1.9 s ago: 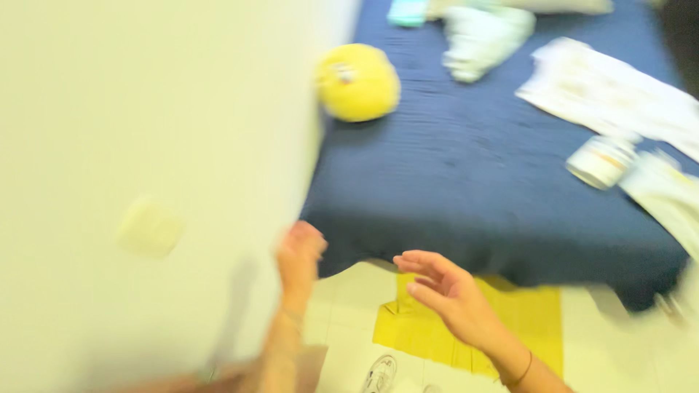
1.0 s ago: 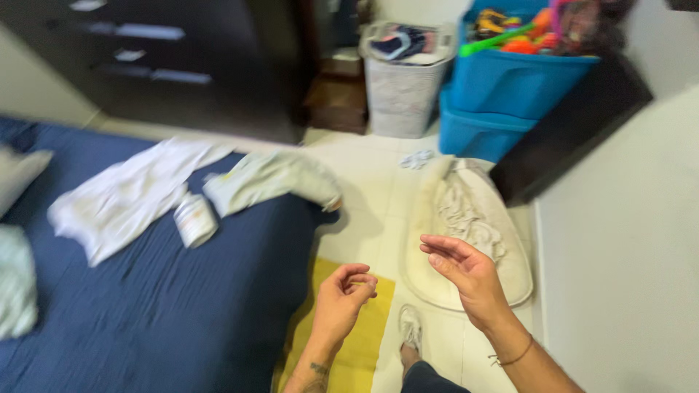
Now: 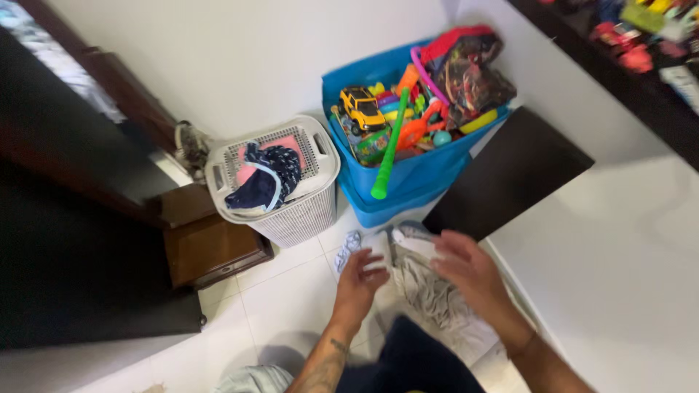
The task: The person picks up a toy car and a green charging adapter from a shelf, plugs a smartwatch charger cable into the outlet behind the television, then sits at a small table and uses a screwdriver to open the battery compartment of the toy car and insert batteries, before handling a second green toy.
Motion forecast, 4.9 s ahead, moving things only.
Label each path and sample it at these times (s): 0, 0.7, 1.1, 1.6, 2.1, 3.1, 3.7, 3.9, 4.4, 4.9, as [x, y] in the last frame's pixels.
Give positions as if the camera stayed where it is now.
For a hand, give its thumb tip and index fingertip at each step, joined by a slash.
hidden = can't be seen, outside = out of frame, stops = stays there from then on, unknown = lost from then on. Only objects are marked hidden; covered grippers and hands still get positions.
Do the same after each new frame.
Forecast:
yellow and black toy car: [362, 109] [354, 103] [384, 91] [356, 56] [385, 87] [484, 136] [337, 125] [289, 146] [287, 123] hidden
left hand: [384, 276]/[372, 252] [322, 198]/[314, 189] [337, 141]/[335, 140] [345, 39]/[368, 44] [381, 97]/[397, 91] [480, 128]/[483, 132] [344, 159]/[328, 149] [302, 166]/[289, 164] [355, 158]/[352, 147] [636, 279]/[652, 270]
right hand: [439, 264]/[443, 236] [344, 105]/[369, 96] [407, 80]/[388, 82] [390, 68]/[369, 78] [383, 106]/[406, 110] [502, 163]/[494, 157] [385, 155]/[389, 154] [348, 171]/[350, 170] [385, 149]/[388, 147] outside

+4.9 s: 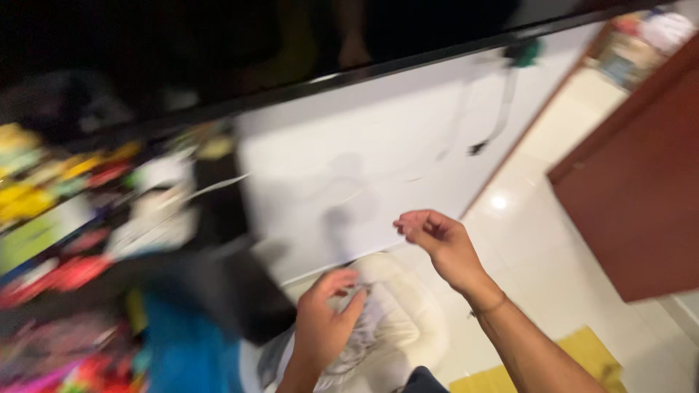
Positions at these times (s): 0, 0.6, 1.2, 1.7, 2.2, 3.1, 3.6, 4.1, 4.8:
green charging adapter with white cable: [522, 51] [518, 99] [515, 146] [381, 249] [313, 262] [211, 369] [199, 391] [212, 367] [234, 343]
smartwatch with white strap: [162, 205] [162, 205] [162, 205] [162, 205] [162, 205] [162, 205] [145, 196] [261, 278] [260, 282]
left hand: [360, 295]/[354, 276] [468, 243]/[463, 226] [473, 214]/[460, 193] [388, 242]/[373, 233] [340, 248]/[338, 247] [255, 297]/[266, 305] [253, 313]/[261, 321] [269, 296]/[261, 272] [277, 287]/[264, 273]
right hand: [410, 227]/[402, 220] [516, 48]/[513, 53] [485, 188]/[489, 151] [411, 227]/[400, 202] [356, 279]/[347, 246] [153, 220]/[126, 175] [160, 193]/[116, 178] [278, 277]/[243, 275] [301, 294]/[295, 280]

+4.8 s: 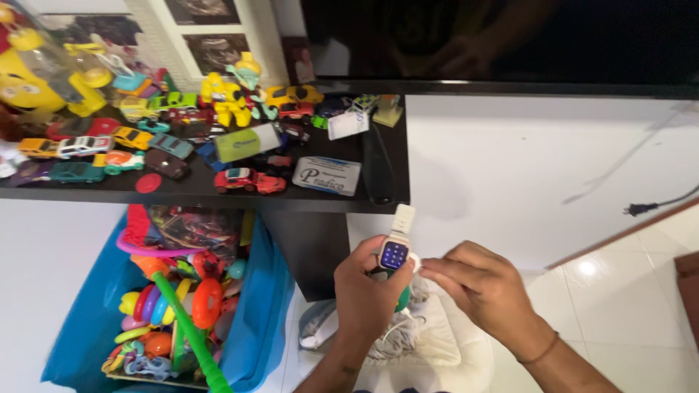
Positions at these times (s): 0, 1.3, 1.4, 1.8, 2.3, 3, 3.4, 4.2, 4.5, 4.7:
green charging adapter with white cable: [402, 297] [377, 315] [379, 327] [388, 358] outside outside outside outside outside outside
smartwatch with white strap: [394, 253] [374, 253] [372, 260] [386, 296] outside outside outside outside outside outside
left hand: [411, 264]/[400, 246] [380, 278]/[381, 266] [384, 295]/[387, 279] [398, 322]/[402, 311] outside outside outside outside outside outside
right hand: [428, 279]/[428, 264] [426, 275]/[422, 263] [412, 298]/[409, 286] [387, 382]/[389, 314] outside outside outside outside outside outside

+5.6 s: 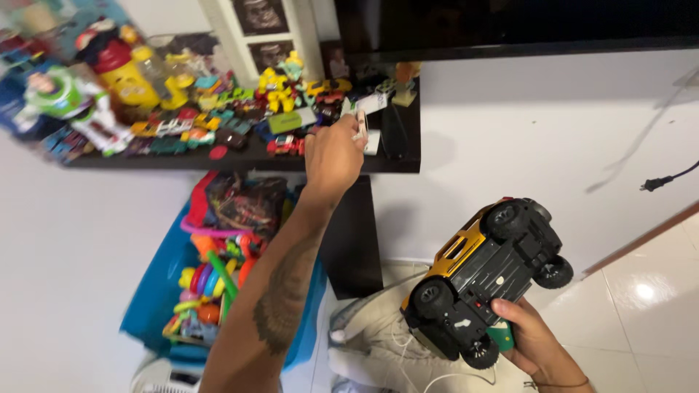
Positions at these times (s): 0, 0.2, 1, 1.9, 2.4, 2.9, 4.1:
yellow and black toy car: [486, 278] [476, 267] [570, 269] outside outside outside outside
green charging adapter with white cable: [501, 334] [486, 321] [616, 343] outside outside outside outside
left hand: [364, 137]/[357, 126] [365, 133]/[364, 114] [565, 271]/[573, 260] outside outside outside outside
right hand: [497, 298]/[475, 281] [484, 287]/[468, 275] [635, 303]/[599, 297] outside outside outside outside

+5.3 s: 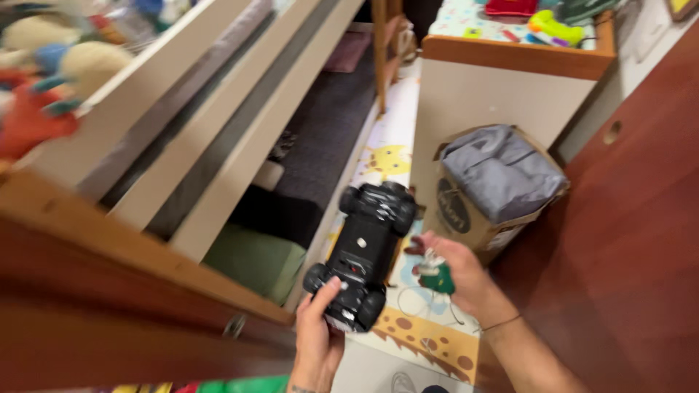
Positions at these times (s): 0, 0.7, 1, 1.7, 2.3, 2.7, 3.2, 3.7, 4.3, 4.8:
yellow and black toy car: [363, 253] [410, 3] [425, 8] outside outside outside outside stops
green charging adapter with white cable: [436, 276] [482, 59] [472, 40] outside outside outside outside [344, 49] [365, 69] [415, 54]
left hand: [334, 281]/[339, 272] [385, 13]/[387, 12] [407, 11]/[407, 18] outside outside outside outside [346, 35]/[347, 38] [368, 56]/[367, 55] [420, 54]/[417, 37]
right hand: [431, 240]/[413, 244] [495, 48]/[475, 45] [475, 36]/[472, 34] outside outside outside outside [371, 35]/[362, 39] [374, 85]/[373, 88] [433, 65]/[428, 74]

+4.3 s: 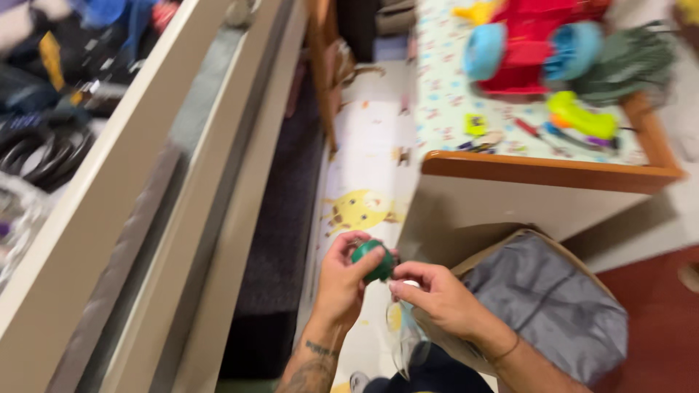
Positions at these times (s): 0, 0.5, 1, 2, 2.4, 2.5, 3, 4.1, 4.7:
green charging adapter with white cable: [372, 262] [444, 224] [436, 142] [437, 157] [379, 226] [367, 281] outside outside outside
left hand: [377, 250]/[370, 235] [463, 243]/[441, 195] [455, 157]/[442, 126] [444, 128]/[448, 151] [373, 199]/[383, 212] [355, 248]/[372, 261] outside unknown
right hand: [393, 290]/[388, 286] [473, 239]/[464, 246] [526, 183]/[517, 183] [463, 166]/[463, 152] [433, 209]/[403, 194] [421, 235]/[391, 224] outside outside [257, 306]/[248, 290]

